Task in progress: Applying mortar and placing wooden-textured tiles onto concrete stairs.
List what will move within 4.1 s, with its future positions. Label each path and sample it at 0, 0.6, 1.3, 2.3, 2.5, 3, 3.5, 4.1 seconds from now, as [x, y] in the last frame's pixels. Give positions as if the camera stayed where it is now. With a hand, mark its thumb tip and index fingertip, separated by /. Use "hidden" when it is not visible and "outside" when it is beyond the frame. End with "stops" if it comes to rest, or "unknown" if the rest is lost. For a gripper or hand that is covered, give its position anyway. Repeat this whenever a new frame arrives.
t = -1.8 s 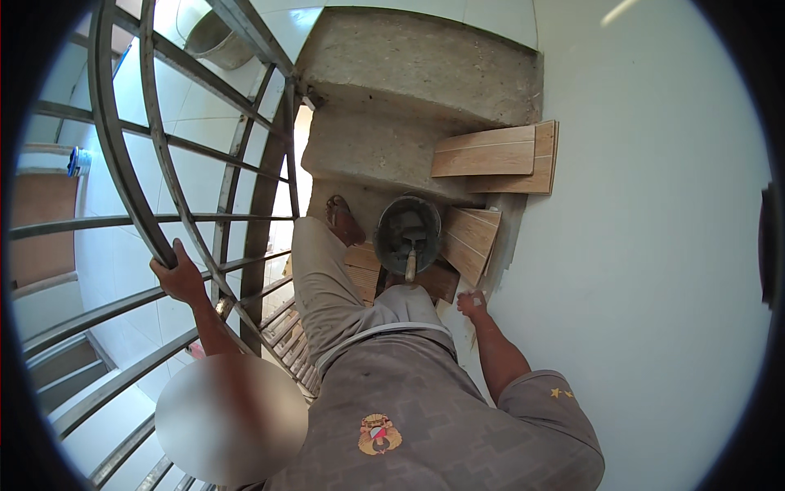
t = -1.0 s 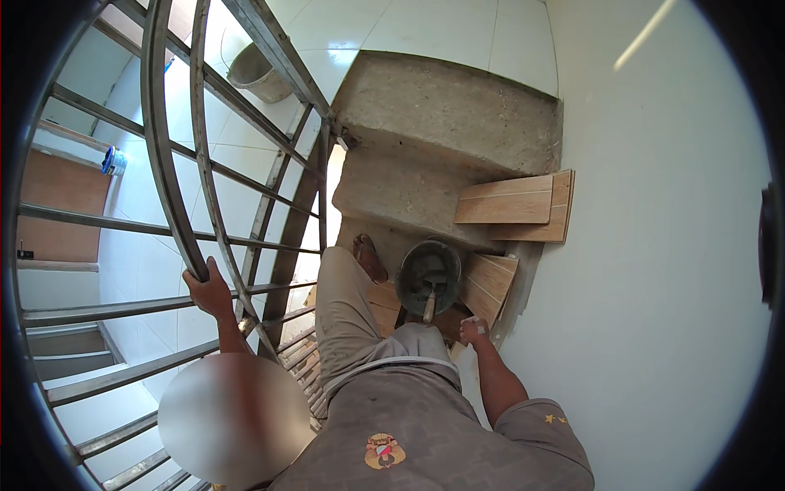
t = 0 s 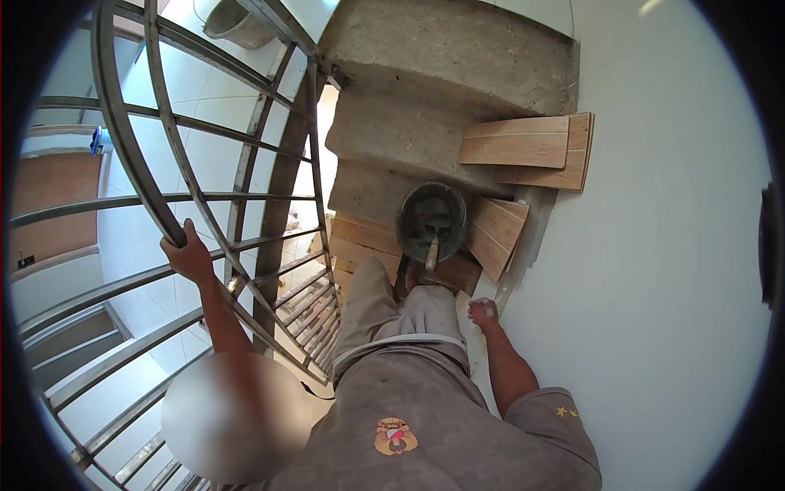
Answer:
left hand: [188, 220]/[179, 234] [194, 218]/[174, 228] [371, 364]/[365, 360] [390, 379]/[398, 380] [373, 374]/[381, 375] [382, 369]/[386, 370] [381, 377]/[389, 378] [380, 375]/[386, 378]
right hand: [470, 301]/[470, 305] [461, 287]/[463, 292] [333, 250]/[339, 249] [154, 214]/[163, 176] [159, 217]/[166, 178] [160, 220]/[160, 177] [162, 227]/[163, 194] [167, 244]/[159, 211]

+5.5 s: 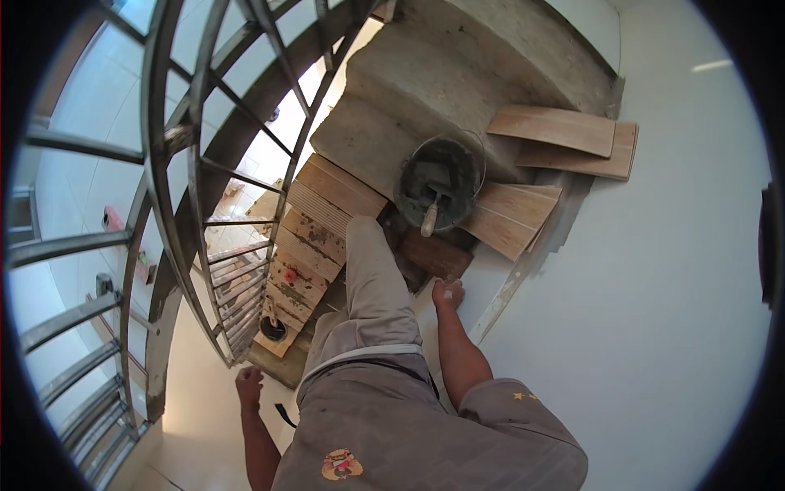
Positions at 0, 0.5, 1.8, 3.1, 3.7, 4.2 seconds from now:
left hand: [258, 367]/[257, 368] [261, 362]/[257, 362] [261, 352]/[257, 351] [288, 341]/[284, 341] [293, 340]/[293, 341] [300, 343]/[300, 346]
right hand: [440, 280]/[455, 281] [448, 264]/[470, 272] [432, 270]/[437, 273] [415, 290]/[417, 292] [422, 284]/[428, 284] [430, 282]/[437, 282]

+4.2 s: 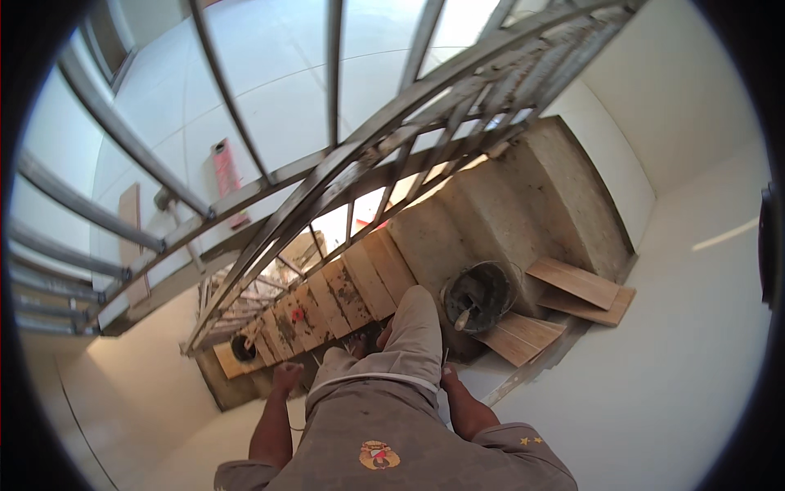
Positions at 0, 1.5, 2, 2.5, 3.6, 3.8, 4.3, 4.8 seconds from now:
left hand: [301, 368]/[296, 371] [306, 366]/[302, 371] [315, 379]/[311, 383] [315, 374]/[311, 376] [281, 354]/[273, 355] [288, 327]/[282, 325] [291, 343]/[285, 343] [329, 320]/[325, 322]
right hand: [430, 370]/[435, 372] [433, 358]/[439, 357] [432, 344]/[435, 343] [434, 345]/[440, 346] [425, 364]/[427, 366] [438, 370]/[436, 378] [450, 370]/[453, 377] [519, 356]/[532, 361]

